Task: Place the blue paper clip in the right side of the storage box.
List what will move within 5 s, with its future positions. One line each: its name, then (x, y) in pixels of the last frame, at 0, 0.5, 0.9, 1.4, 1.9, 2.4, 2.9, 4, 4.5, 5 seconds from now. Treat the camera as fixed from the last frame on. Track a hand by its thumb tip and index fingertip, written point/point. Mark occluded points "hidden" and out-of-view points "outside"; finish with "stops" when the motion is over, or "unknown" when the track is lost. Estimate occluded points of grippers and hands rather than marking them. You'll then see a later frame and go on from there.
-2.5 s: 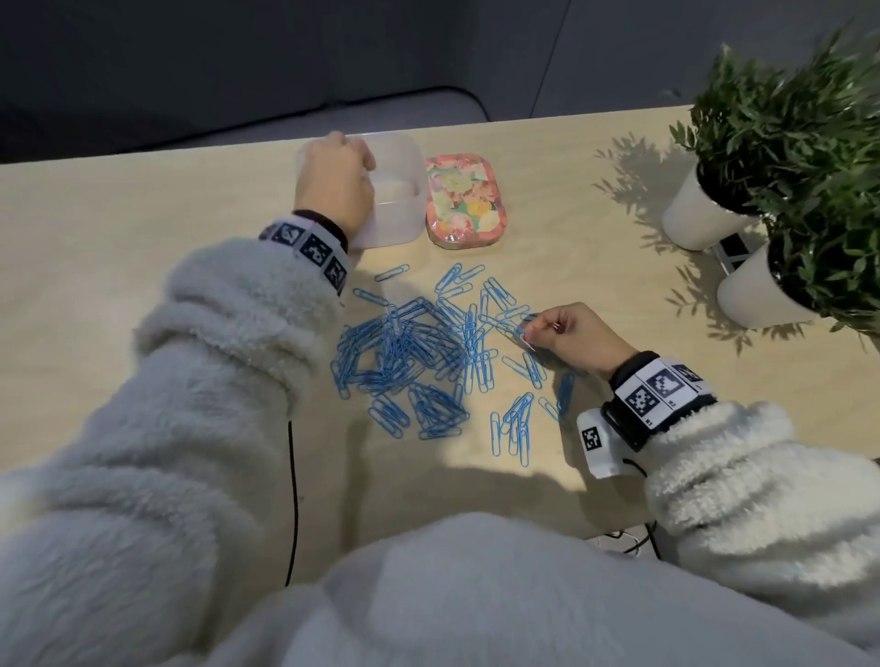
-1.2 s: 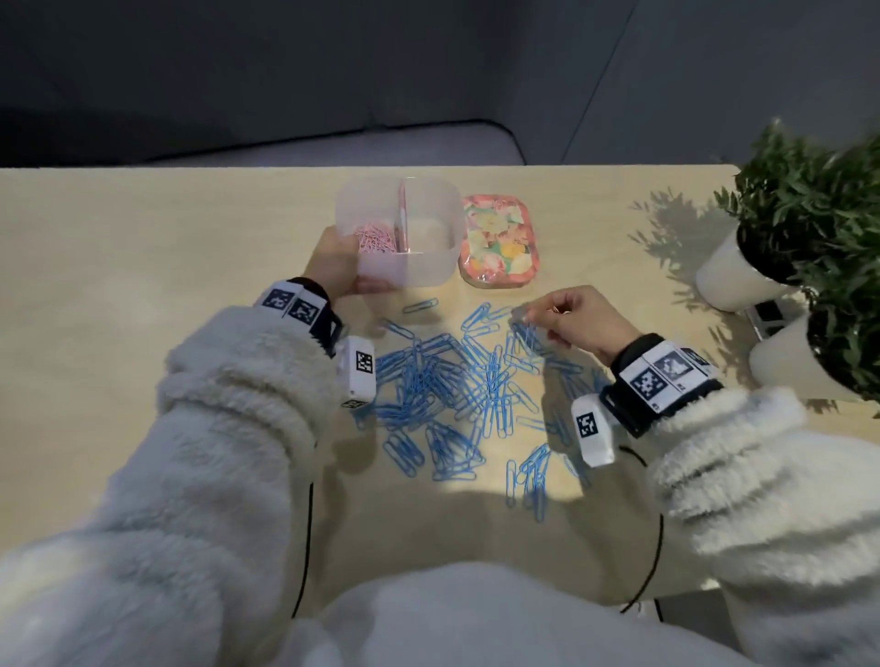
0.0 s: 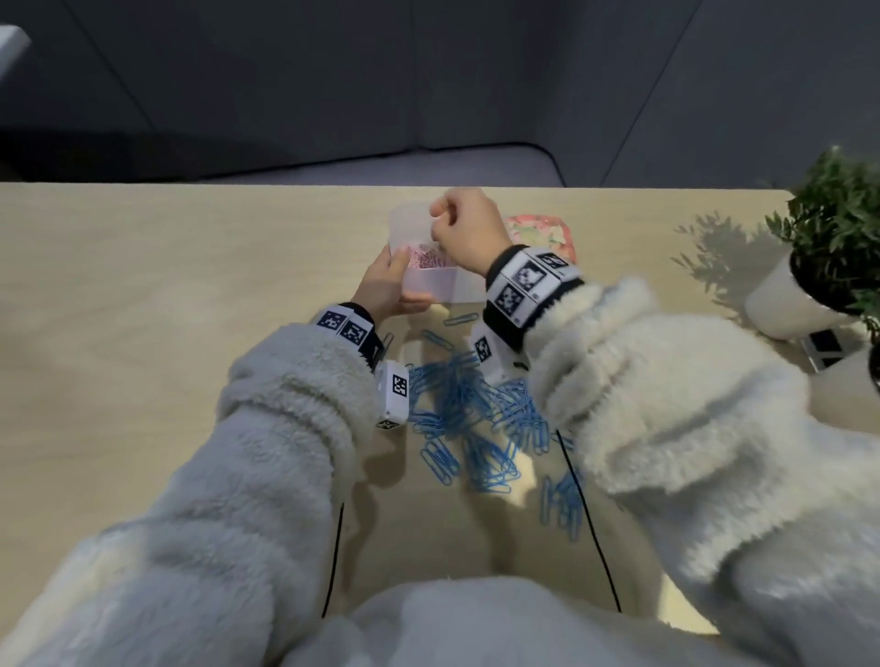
bunch of blue paper clips: hidden hidden hidden hidden (496, 371) (505, 325) hidden hidden hidden hidden
bunch of blue paper clips: hidden hidden hidden hidden hidden (452, 375) (476, 260) hidden hidden hidden
bunch of blue paper clips: hidden hidden hidden hidden hidden hidden hidden (524, 397) (517, 386) (514, 243)
left hand: (408, 246)/(416, 251) (381, 355)/(369, 344) (420, 376)/(424, 365) (448, 392)/(431, 359) (473, 387)/(474, 364) (456, 371)/(460, 367) (468, 248)/(480, 247) (494, 400)/(495, 373) (485, 379)/(484, 375) (482, 363)/(484, 358)
right hand: (444, 222)/(429, 225) (480, 262)/(462, 271) (462, 373)/(440, 352) (598, 345)/(599, 326) (492, 401)/(489, 357) (504, 333)/(507, 330) (515, 226)/(500, 226) (540, 402)/(557, 372) (525, 383)/(516, 379) (504, 232)/(510, 230)

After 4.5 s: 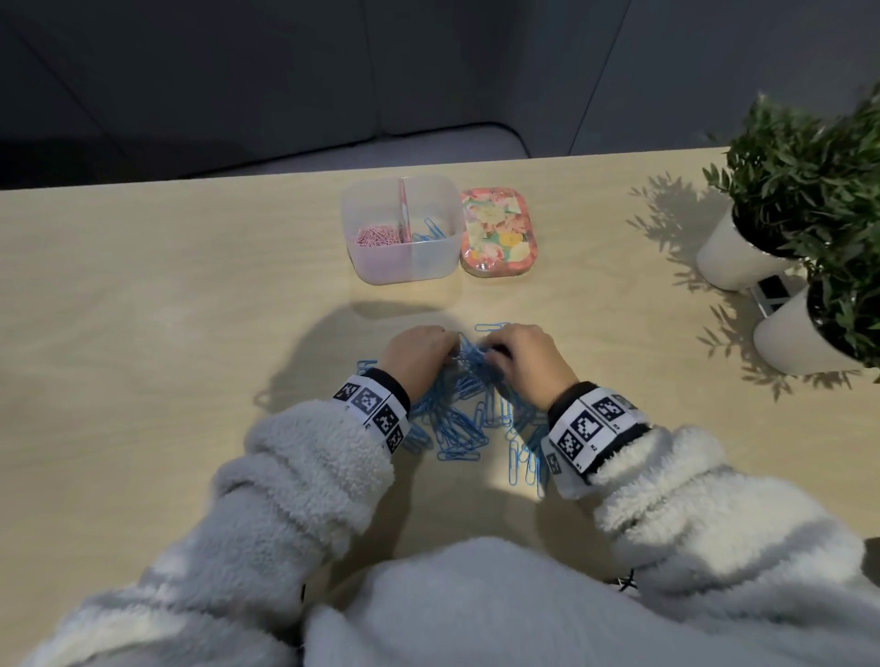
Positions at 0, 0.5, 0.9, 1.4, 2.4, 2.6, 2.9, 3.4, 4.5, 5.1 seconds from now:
bunch of blue paper clips: (481, 356) (466, 215) (437, 225) hidden hidden hidden hidden hidden hidden hidden
bunch of blue paper clips: hidden hidden hidden hidden (471, 368) (465, 370) (473, 355) (437, 197) hidden hidden
left hand: (449, 352)/(449, 348) (444, 336)/(446, 332) (432, 276)/(443, 276) (431, 202)/(441, 196) (454, 389)/(444, 349) (445, 380)/(443, 356) (438, 370)/(440, 361) (441, 360)/(446, 357) (486, 348)/(485, 335) (482, 385)/(488, 367)
right hand: (487, 352)/(479, 349) (455, 205)/(461, 203) (427, 191)/(431, 194) (492, 235)/(483, 241) (474, 395)/(466, 356) (476, 367)/(459, 359) (485, 352)/(478, 351) (436, 203)/(445, 197) (593, 434)/(596, 406) (517, 416)/(508, 360)

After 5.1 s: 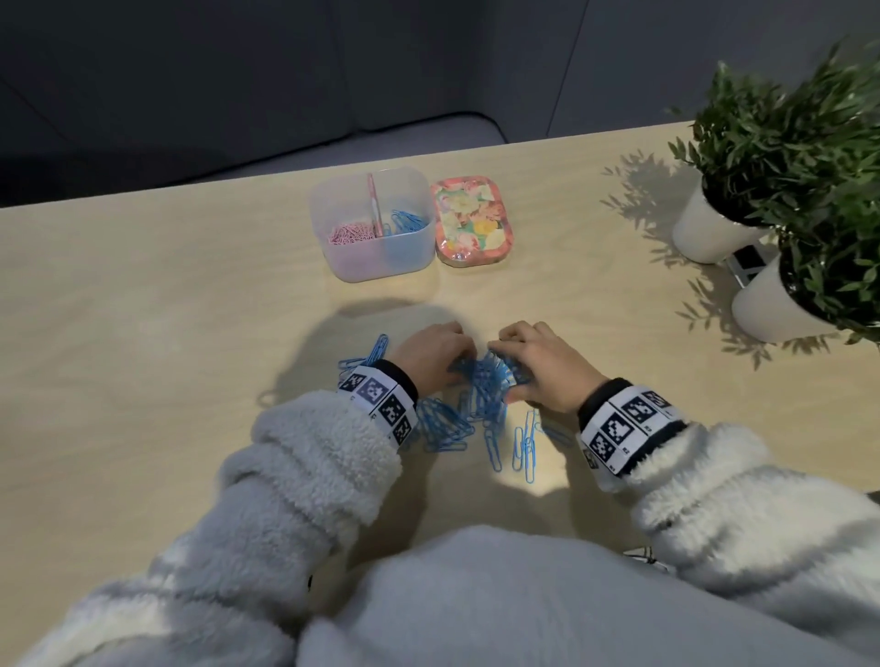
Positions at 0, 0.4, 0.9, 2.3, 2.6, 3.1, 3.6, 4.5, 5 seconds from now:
bunch of blue paper clips: (500, 371) (480, 376) (438, 209) hidden hidden hidden hidden hidden hidden
bunch of blue paper clips: hidden hidden hidden hidden (504, 387) (486, 390) (469, 382) hidden hidden
left hand: (465, 376)/(470, 357) (453, 363)/(458, 359) (442, 362)/(447, 357) (473, 354)/(465, 322) (473, 375)/(480, 363) (464, 398)/(467, 365) (445, 386)/(452, 371) (400, 191)/(405, 182) (429, 268)/(430, 257)
right hand: (501, 404)/(489, 349) (494, 370)/(485, 371) (446, 219)/(450, 221) (517, 476)/(537, 403) (503, 412)/(501, 385) (476, 418)/(473, 367) (490, 386)/(484, 384) (451, 210)/(443, 219) (511, 425)/(536, 402)

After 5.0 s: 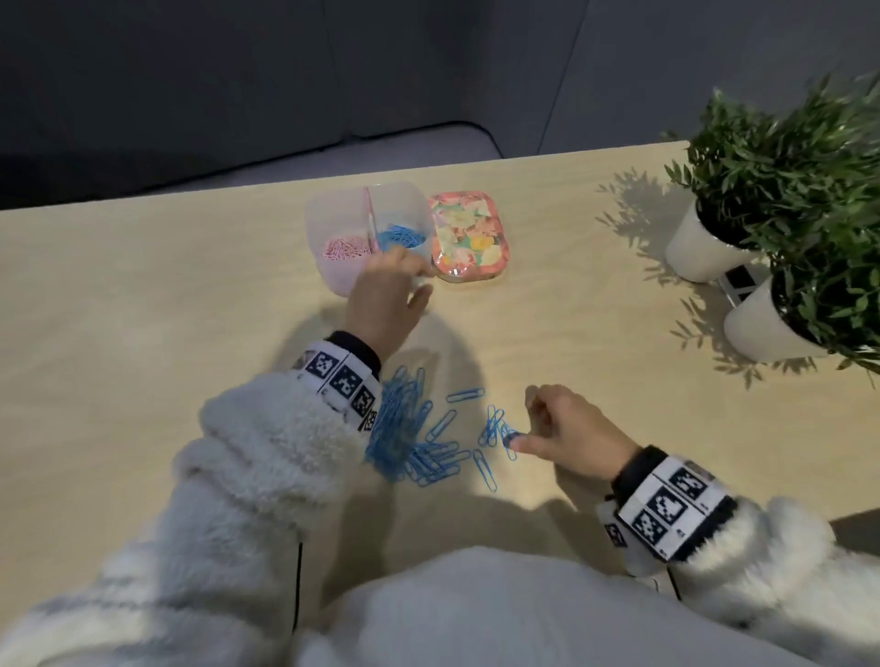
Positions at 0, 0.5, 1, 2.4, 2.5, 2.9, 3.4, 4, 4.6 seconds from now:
bunch of blue paper clips: (499, 432) (495, 417) (486, 416) hidden hidden hidden hidden hidden hidden
bunch of blue paper clips: hidden hidden hidden (434, 461) (434, 461) (434, 461) (439, 449) (464, 400) (400, 225)
left hand: (427, 285)/(427, 274) (447, 403)/(458, 391) (468, 385)/(471, 381) (408, 224)/(398, 224) (416, 231)/(407, 228) (408, 457)/(409, 423) (406, 470)/(411, 453) (413, 431)/(408, 428) (412, 358)/(409, 355)
right hand: (507, 445)/(533, 422) (488, 432)/(487, 401) (503, 423)/(489, 416) (524, 377)/(526, 385) (526, 424)/(534, 425) (499, 441)/(493, 438) (438, 459)/(430, 435) (476, 400)/(469, 404) (399, 207)/(413, 226)

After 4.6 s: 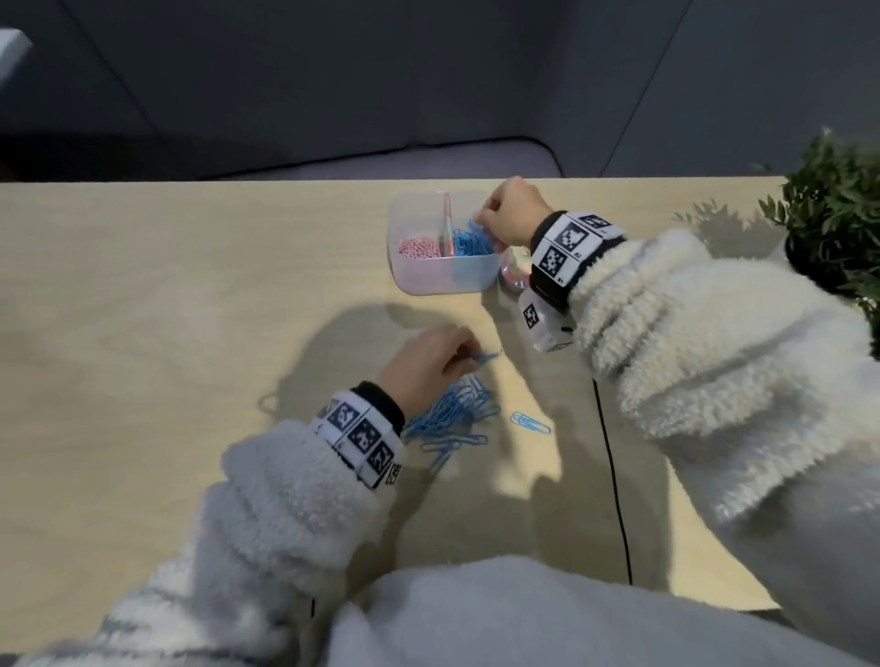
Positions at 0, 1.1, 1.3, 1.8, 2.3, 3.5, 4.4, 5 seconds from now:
bunch of blue paper clips: hidden (446, 406) (446, 406) (444, 416) (453, 404) (468, 239) hidden hidden
left hand: (475, 361)/(472, 358) (448, 371)/(434, 348) (434, 423)/(386, 380) (450, 477)/(404, 379) (442, 412)/(444, 389) (463, 244)/(463, 234) (439, 439)/(435, 402) (446, 434)/(448, 385)
right hand: (479, 214)/(489, 233) (530, 389)/(528, 387) (494, 359)/(488, 355) (478, 388)/(479, 353) (472, 398)/(462, 382) (499, 213)/(496, 216) (504, 417)/(495, 407) (459, 439)/(465, 379)

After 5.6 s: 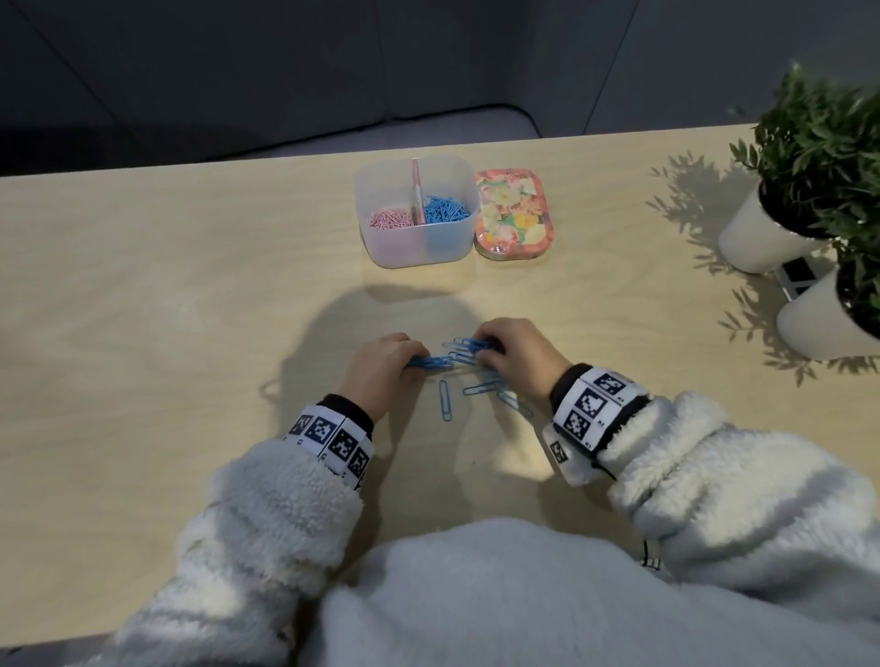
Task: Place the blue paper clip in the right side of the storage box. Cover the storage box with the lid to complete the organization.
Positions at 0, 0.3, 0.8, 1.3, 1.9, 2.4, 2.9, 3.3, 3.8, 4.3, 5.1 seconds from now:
bunch of blue paper clips: (474, 348) (486, 243) hidden hidden hidden hidden hidden hidden hidden hidden hidden
bunch of blue paper clips: (429, 363) (431, 364) (445, 313) (457, 197) hidden hidden hidden hidden hidden hidden hidden
bunch of blue paper clips: hidden hidden (417, 369) (417, 369) (424, 368) (439, 373) (444, 381) (442, 380) (441, 329) (461, 203) hidden
bunch of blue paper clips: hidden (489, 376) (489, 376) (489, 376) (480, 370) (460, 374) (466, 383) (473, 386) (522, 345) (526, 358) (505, 244)
left hand: (422, 365)/(428, 355) (423, 364)/(430, 355) (438, 315)/(442, 310) (455, 206)/(440, 199) (468, 406)/(408, 364) (440, 386)/(438, 357) (439, 375)/(441, 370) (428, 367)/(431, 365) (430, 329)/(435, 325) (458, 201)/(441, 196) (365, 233)/(353, 206)
right hand: (479, 357)/(474, 354) (478, 247)/(486, 251) (449, 185)/(445, 184) (534, 254)/(526, 260) (489, 400)/(487, 338) (467, 380)/(461, 371) (477, 371)/(471, 370) (500, 379)/(486, 380) (522, 352)/(512, 343) (537, 350)/(525, 363) (490, 258)/(499, 261)

